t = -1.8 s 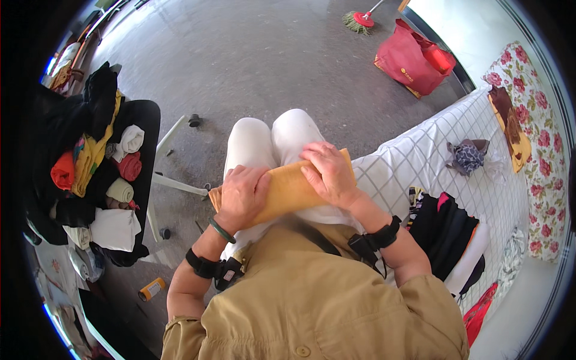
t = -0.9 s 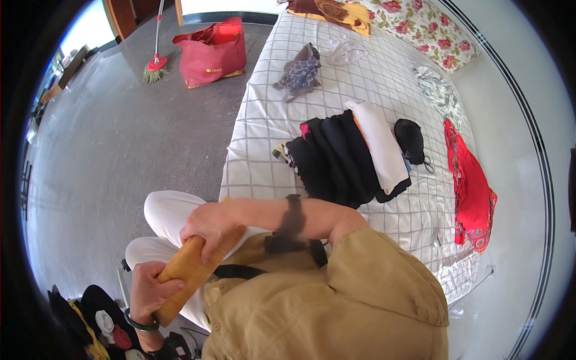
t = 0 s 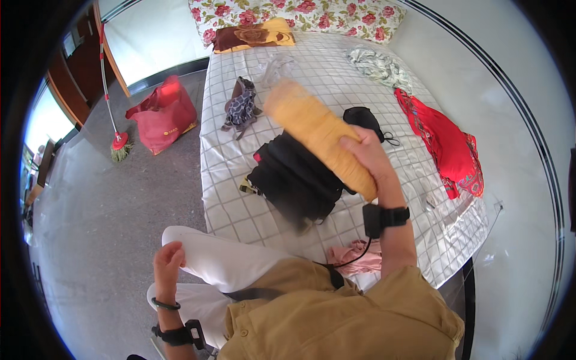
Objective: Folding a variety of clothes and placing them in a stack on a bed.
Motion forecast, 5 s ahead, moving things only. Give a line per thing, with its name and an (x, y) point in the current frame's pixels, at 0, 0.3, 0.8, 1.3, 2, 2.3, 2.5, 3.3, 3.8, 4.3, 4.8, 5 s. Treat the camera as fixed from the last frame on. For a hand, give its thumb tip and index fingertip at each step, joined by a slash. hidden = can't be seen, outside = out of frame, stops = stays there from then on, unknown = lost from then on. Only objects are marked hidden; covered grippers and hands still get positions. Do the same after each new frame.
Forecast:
folded yellow-orange garment: (321, 135) (322, 137) (324, 136) (302, 144) (308, 143) (308, 150) stops
left hand: (178, 252)/(180, 246) (179, 269)/(180, 268) (189, 275)/(191, 275) (191, 276)/(193, 277) (194, 288)/(194, 285) (195, 295)/(194, 293) (197, 299)/(196, 297) (207, 298)/(204, 298) stops
right hand: (336, 145)/(333, 138) (337, 143)/(335, 142) (319, 143)/(320, 121) (284, 148)/(286, 128) (302, 148)/(306, 127) (353, 133)/(355, 130) (349, 144)/(350, 145) (345, 151)/(345, 149) (347, 145)/(344, 143) (340, 156)/(340, 146) (345, 159)/(345, 154) (348, 159)/(348, 155)

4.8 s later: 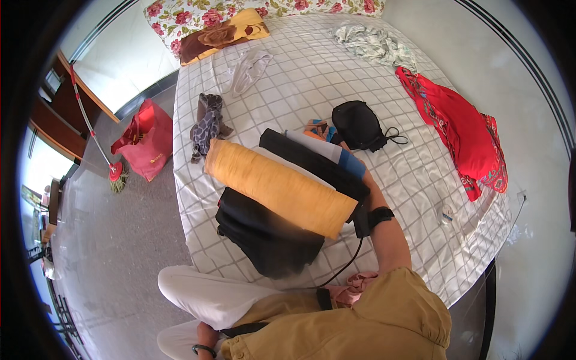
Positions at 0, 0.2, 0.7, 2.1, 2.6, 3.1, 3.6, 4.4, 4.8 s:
pink sleeveless top: (353, 290) (353, 290) (353, 290) (353, 290) (353, 290) (353, 290) (356, 292) (361, 295) (211, 317)
blue and orange patterned garment: (324, 132) (322, 132) (320, 132) (322, 137) (325, 136) (320, 133) (324, 140) (312, 152) (312, 152)
left hand: (218, 325)/(214, 321) (218, 324)/(215, 323) (219, 326)/(216, 322) (220, 327)/(219, 322) (222, 325)/(219, 321) (222, 325)/(219, 320) (220, 326)/(218, 318) (217, 310)/(216, 309) (211, 309)/(210, 306)
right hand: (344, 165)/(343, 158) (348, 165)/(348, 159) (347, 160)/(344, 152) (345, 160)/(343, 149) (343, 155)/(342, 149) (323, 143)/(334, 132) (320, 151)/(331, 133) (369, 288)/(374, 269) (227, 316)/(210, 286)

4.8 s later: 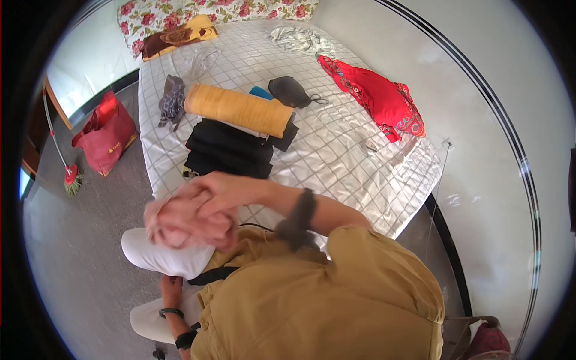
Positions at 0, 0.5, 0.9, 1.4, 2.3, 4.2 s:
pink sleeveless top: (189, 220) (172, 265) (147, 249) (136, 244) (157, 262) (139, 286)
left hand: (180, 278)/(178, 277) (150, 281)/(148, 264) (154, 294)/(141, 290) (153, 311)/(145, 307) (189, 292)/(183, 290) (171, 265)/(155, 254)
right hand: (204, 221)/(185, 200) (159, 255)/(151, 253) (146, 177)/(138, 168) (162, 173)/(145, 159) (170, 241)/(163, 251) (169, 292)/(165, 294)

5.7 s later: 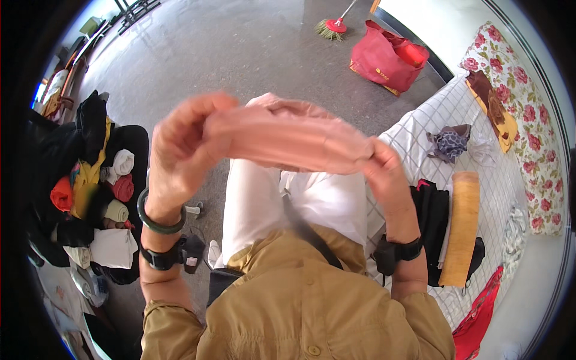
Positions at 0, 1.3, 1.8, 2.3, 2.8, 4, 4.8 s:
pink sleeveless top: (288, 139) (266, 196) (267, 213) (290, 198) (270, 198) (294, 162) (330, 131)
left hand: (224, 147)/(232, 109) (211, 223)/(215, 213) (269, 191)/(275, 169) (255, 157)/(262, 142) (203, 205)/(198, 201) (266, 230)/(277, 211) (270, 140)/(269, 131)
right hand: (356, 167)/(351, 156) (328, 158)/(298, 157) (281, 210)/(279, 209) (332, 154)/(336, 177) (341, 182)/(342, 177) (310, 189)/(306, 179) (399, 95)/(395, 78)

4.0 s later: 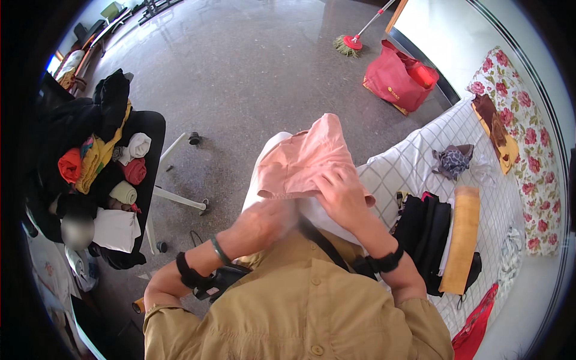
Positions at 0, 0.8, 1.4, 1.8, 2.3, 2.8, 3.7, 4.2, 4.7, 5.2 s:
pink sleeveless top: (311, 164) (347, 138) (342, 100) (314, 179) (317, 175) (339, 154) (356, 83) (299, 182) (296, 178) (306, 179)
left hand: (277, 228)/(289, 210) (289, 142)/(289, 134) (260, 67)/(270, 55) (249, 192)/(260, 174) (262, 183)/(274, 163) (259, 143)/(265, 120) (256, 43)/(267, 32) (240, 223)/(246, 209) (300, 182)/(308, 158) (296, 128)/(296, 115)
right hand: (323, 191)/(320, 180) (411, 109)/(409, 95) (428, 123)/(421, 109) (365, 220)/(362, 211) (359, 201)/(354, 186) (435, 170)/(429, 151) (449, 109)/(445, 96) (362, 228)/(358, 221) (314, 159)/(309, 141) (325, 125)/(326, 117)

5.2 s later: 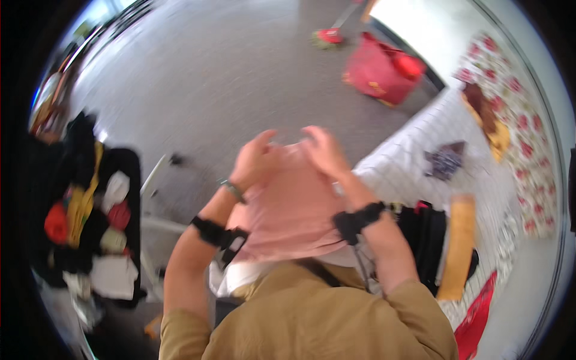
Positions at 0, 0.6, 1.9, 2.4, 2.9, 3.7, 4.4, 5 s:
pink sleeveless top: (290, 205) (279, 207) (286, 211) (291, 213) (290, 213) (285, 223) (278, 194) (284, 192)
left hand: (272, 153)/(270, 137) (257, 148)/(257, 145) (233, 264)/(228, 231) (236, 265)/(238, 251) (228, 260)/(236, 252) (219, 271)/(223, 262) (216, 195)/(216, 191) (285, 209)/(282, 175)
right hand: (303, 143)/(303, 133) (294, 143)/(293, 141) (348, 263)/(343, 244) (350, 258)/(352, 252) (357, 255)/(354, 246) (364, 247)/(359, 238) (334, 161)/(333, 162) (295, 195)/(290, 171)

